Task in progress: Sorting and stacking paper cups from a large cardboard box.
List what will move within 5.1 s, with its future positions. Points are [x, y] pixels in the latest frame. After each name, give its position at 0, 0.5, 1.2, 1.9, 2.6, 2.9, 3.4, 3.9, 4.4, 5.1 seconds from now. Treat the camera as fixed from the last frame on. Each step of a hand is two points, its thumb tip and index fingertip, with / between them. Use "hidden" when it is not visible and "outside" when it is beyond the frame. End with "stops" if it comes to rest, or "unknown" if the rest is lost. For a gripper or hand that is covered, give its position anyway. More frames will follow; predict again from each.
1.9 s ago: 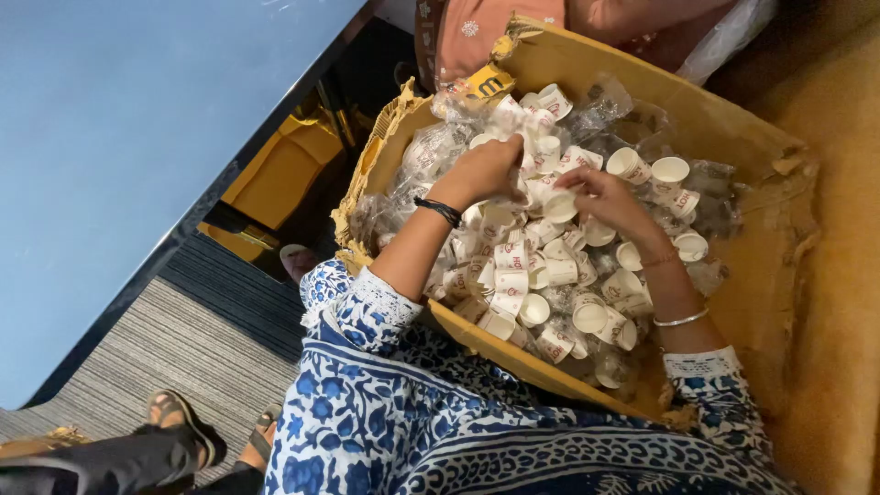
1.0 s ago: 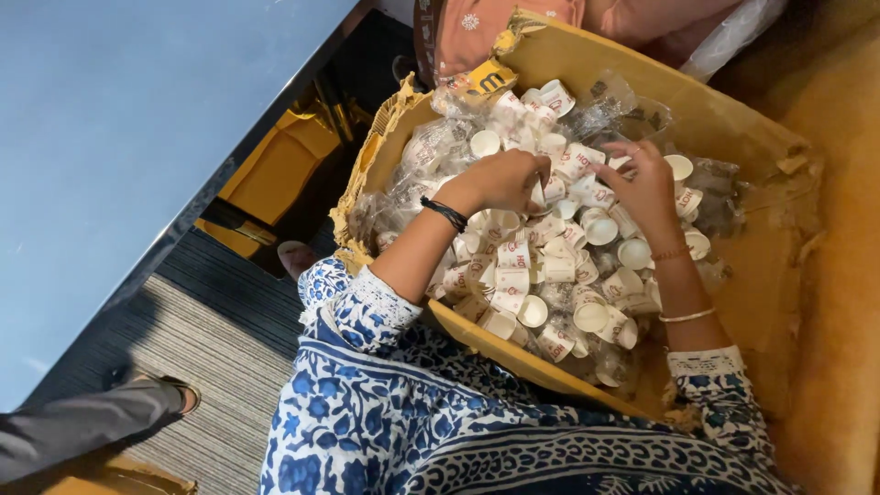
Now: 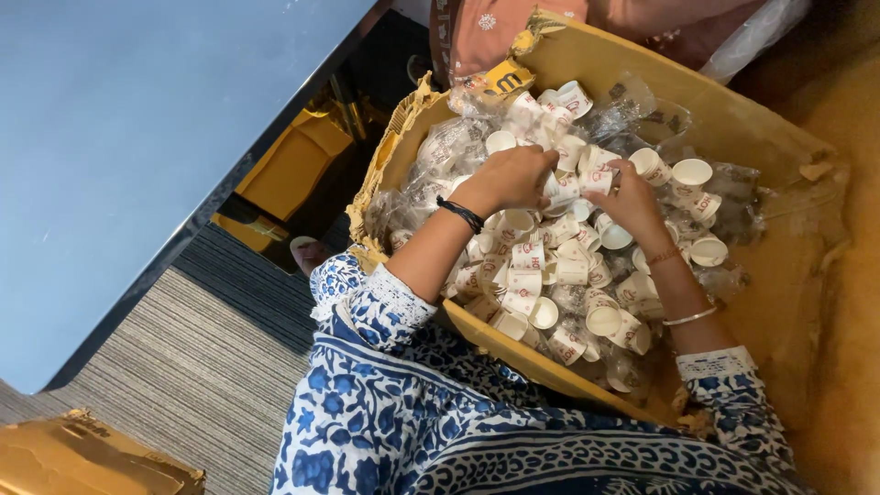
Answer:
white paper cup with red print: [597, 180] [563, 178] hidden hidden hidden hidden hidden hidden hidden hidden
white paper cup with red print: hidden hidden [592, 189] [574, 198] hidden hidden hidden hidden hidden hidden
left hand: [542, 207]/[550, 169] [547, 213]/[562, 153] [532, 209]/[535, 180] [555, 230]/[600, 155] [551, 205]/[548, 157] [555, 217]/[567, 150] [548, 219]/[542, 180] [556, 232]/[580, 167] [534, 213]/[538, 182] [553, 228]/[565, 186]
right hand: [587, 195]/[611, 164] [567, 198]/[568, 184] [596, 182]/[591, 170] [581, 184]/[586, 166] [594, 185]/[594, 182] [595, 184]/[588, 187] [535, 239]/[538, 226] [558, 204]/[557, 183] [547, 251]/[538, 229] [554, 203]/[555, 172]

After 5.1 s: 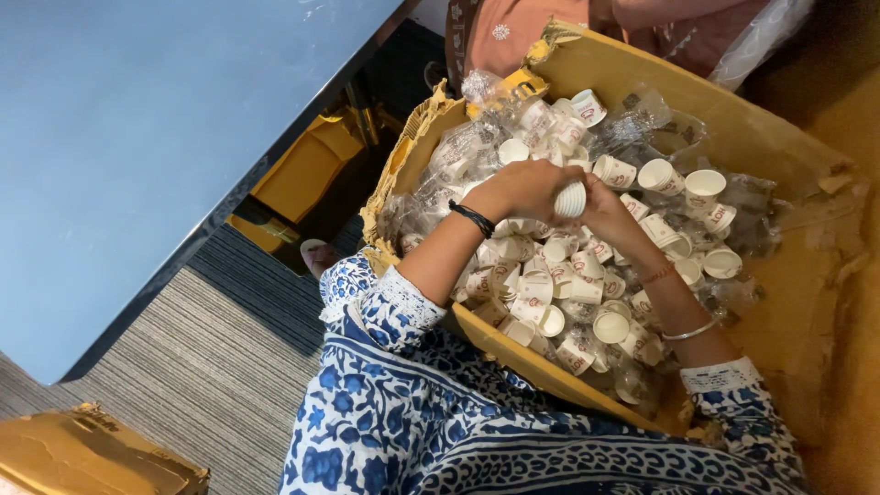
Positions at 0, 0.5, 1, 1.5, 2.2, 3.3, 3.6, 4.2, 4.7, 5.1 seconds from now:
stack of white paper cups: [558, 199] [548, 198] [558, 204] [548, 197] [559, 199] [565, 182] [564, 185] [558, 191] [565, 190] [573, 216]
white paper cup with red print: hidden hidden hidden hidden hidden [581, 210] [586, 191] hidden hidden hidden
left hand: [564, 233]/[577, 191] [542, 227]/[548, 185] [561, 237]/[582, 182] [547, 223]/[544, 181] [556, 231]/[564, 182] [555, 214]/[565, 163] [550, 221]/[560, 151] [549, 225]/[561, 171] [556, 225]/[575, 165] [604, 216]/[601, 164]
right hand: [565, 208]/[566, 177] [572, 244]/[566, 220] [583, 211]/[580, 182] [514, 252]/[527, 221] [586, 200]/[591, 163] [565, 227]/[572, 217] [600, 183]/[592, 188] [567, 215]/[585, 188] [599, 183]/[589, 164] [602, 205]/[553, 191]

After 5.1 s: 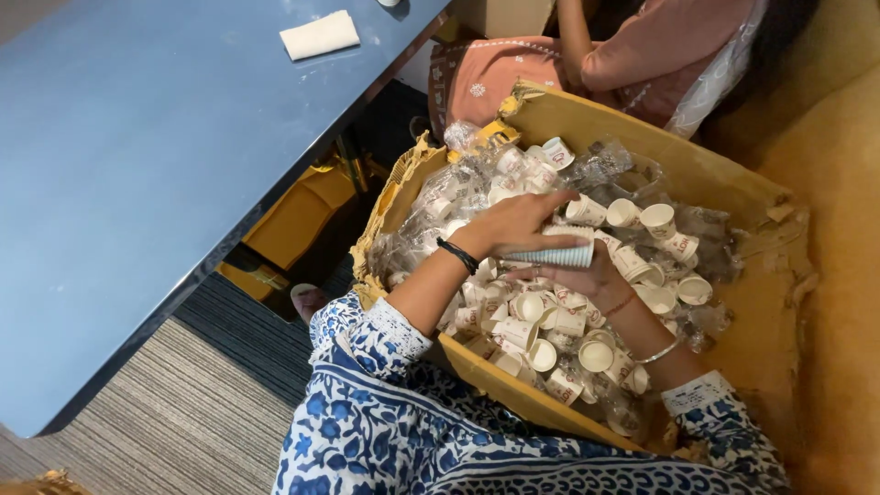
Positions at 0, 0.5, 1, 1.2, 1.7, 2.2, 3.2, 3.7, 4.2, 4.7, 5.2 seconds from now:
stack of white paper cups: [550, 246] [599, 188] [635, 188] [656, 192] [607, 201] [577, 201] [549, 201] [577, 227] [585, 201] [580, 203] [584, 191]
clear printed plastic sleeve: [462, 143] [470, 138] [530, 174] [539, 160] [532, 188] [523, 176] [545, 194] [578, 224] [586, 198] [581, 203] [584, 191]
left hand: [577, 246]/[574, 199] [484, 159]/[482, 135] [509, 174]/[507, 176] [519, 182]/[498, 169] [504, 189]/[502, 178] [562, 216]/[556, 163] [603, 267]/[609, 260] [595, 246]/[594, 234] [563, 212]/[571, 196] [559, 172]/[545, 195] [544, 171]/[532, 147]
right hand: [575, 236]/[531, 224] [637, 189]/[590, 175] [688, 201]/[636, 179] [695, 202]/[652, 187] [670, 201]/[608, 189] [618, 200]/[577, 189] [583, 223]/[574, 204] [590, 222]/[582, 207] [590, 217]/[599, 186] [576, 227]/[603, 188] [613, 215]/[643, 171]

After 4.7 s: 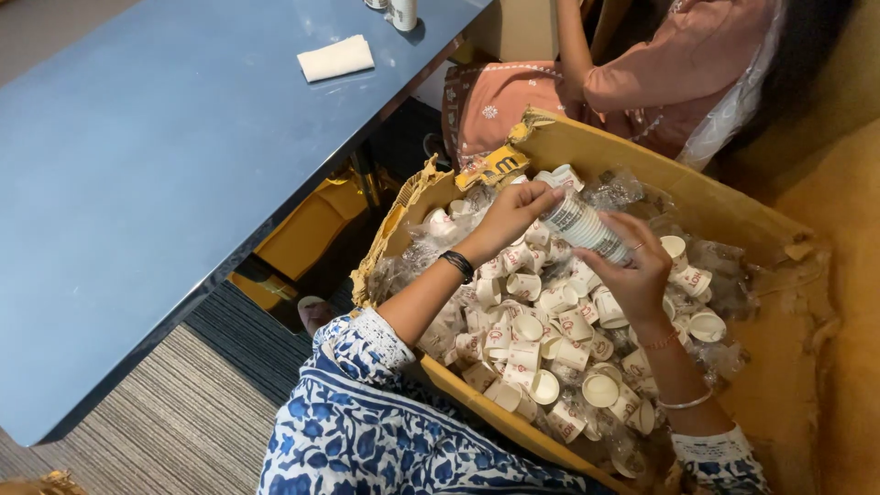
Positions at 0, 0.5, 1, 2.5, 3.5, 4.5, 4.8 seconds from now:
stack of white paper cups: [583, 227] [587, 215] [606, 229] [120, 229] [115, 221] stops
clear printed plastic sleeve: [583, 227] [587, 215] [606, 229] [115, 227] [112, 220] stops
stack of white paper cups: hidden hidden hidden hidden [566, 227] [532, 250] [542, 250]
left hand: [562, 196]/[549, 218] [547, 194]/[535, 171] [570, 236]/[584, 213] [175, 241]/[120, 240] [555, 243]/[560, 233] [521, 275]/[527, 240] [534, 270]/[549, 187]
right hand: [578, 251]/[605, 213] [616, 240]/[647, 195] [633, 228]/[633, 203] [582, 260]/[567, 254] [513, 279]/[525, 256] [540, 269]/[545, 243] [554, 266]/[570, 202]

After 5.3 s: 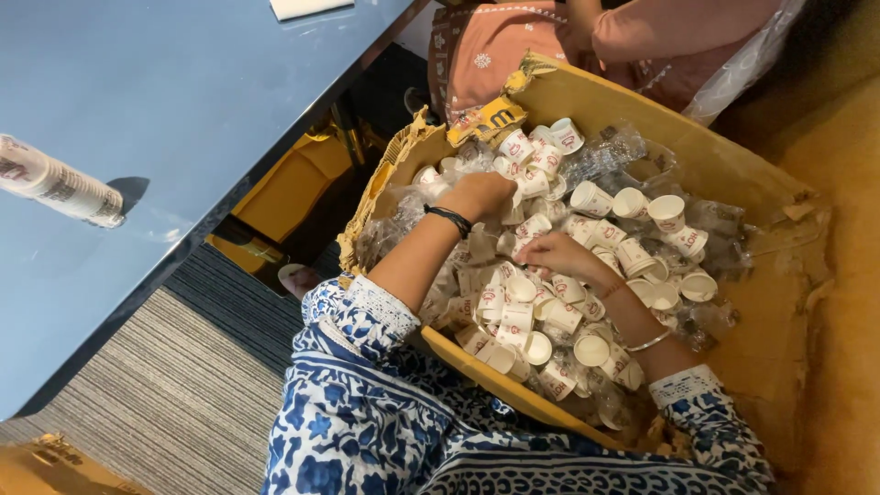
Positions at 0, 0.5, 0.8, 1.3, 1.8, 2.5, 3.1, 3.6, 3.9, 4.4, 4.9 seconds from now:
stack of white paper cups: [506, 203] [527, 211] [499, 197] [525, 209] [536, 206] [518, 213] [522, 212] [528, 214] [530, 215] [550, 221] [558, 211]
white paper cup with red print: hidden hidden [540, 269] [544, 202] hidden hidden hidden hidden hidden hidden hidden
left hand: [495, 227]/[502, 200] [523, 241]/[534, 203] [491, 218]/[495, 192] [522, 241]/[522, 177] [542, 227]/[562, 156] [516, 243]/[519, 209] [516, 237]/[514, 199] [526, 241]/[531, 199] [530, 244]/[530, 207] [554, 251]/[558, 208] [558, 235]/[576, 186]
right hand: [525, 253]/[525, 254] [540, 225]/[550, 219] [538, 279]/[532, 260] [558, 202]/[561, 204] [563, 201]/[546, 201] [572, 249]/[588, 230] [578, 257]/[580, 213] [580, 238]/[594, 208] [594, 283]/[592, 275] [576, 210]/[574, 202] [568, 233]/[569, 218]

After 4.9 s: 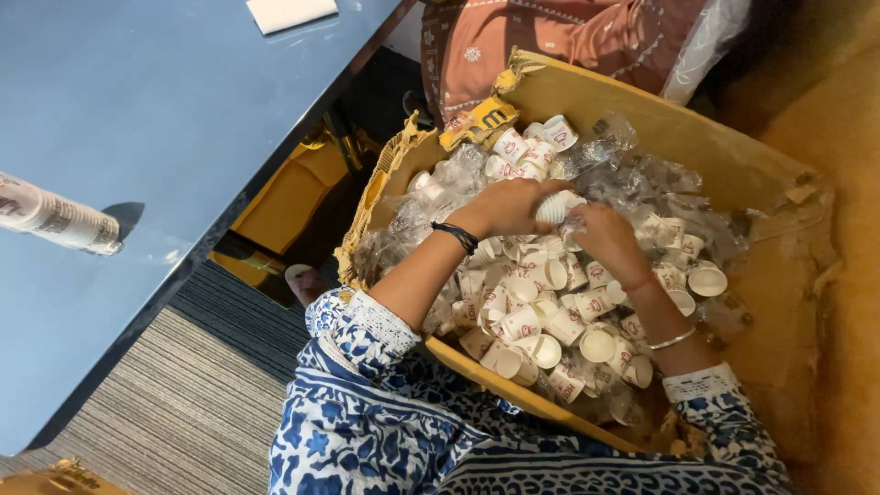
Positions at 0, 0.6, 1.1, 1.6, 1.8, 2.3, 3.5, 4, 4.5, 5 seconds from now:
stack of white paper cups: [553, 209] [549, 218] [512, 224] [552, 244] [536, 242] [520, 232] [550, 226] [548, 209] [516, 209] [542, 223]
white paper cup with red print: hidden hidden hidden hidden hidden hidden [584, 210] [563, 207] hidden hidden
left hand: [555, 234]/[570, 183] [547, 248]/[559, 174] [505, 255]/[510, 221] [547, 275]/[568, 229] [521, 269]/[543, 234] [507, 262]/[506, 232] [554, 252]/[560, 201] [552, 236]/[561, 189] [516, 238]/[522, 195] [535, 249]/[568, 195]
right hand: [566, 229]/[566, 214] [571, 212]/[570, 197] [547, 290]/[530, 273] [547, 241]/[550, 220] [543, 248]/[542, 221] [534, 242]/[535, 221] [631, 175]/[593, 171] [589, 189]/[548, 192] [521, 302]/[521, 288] [553, 223]/[550, 210]

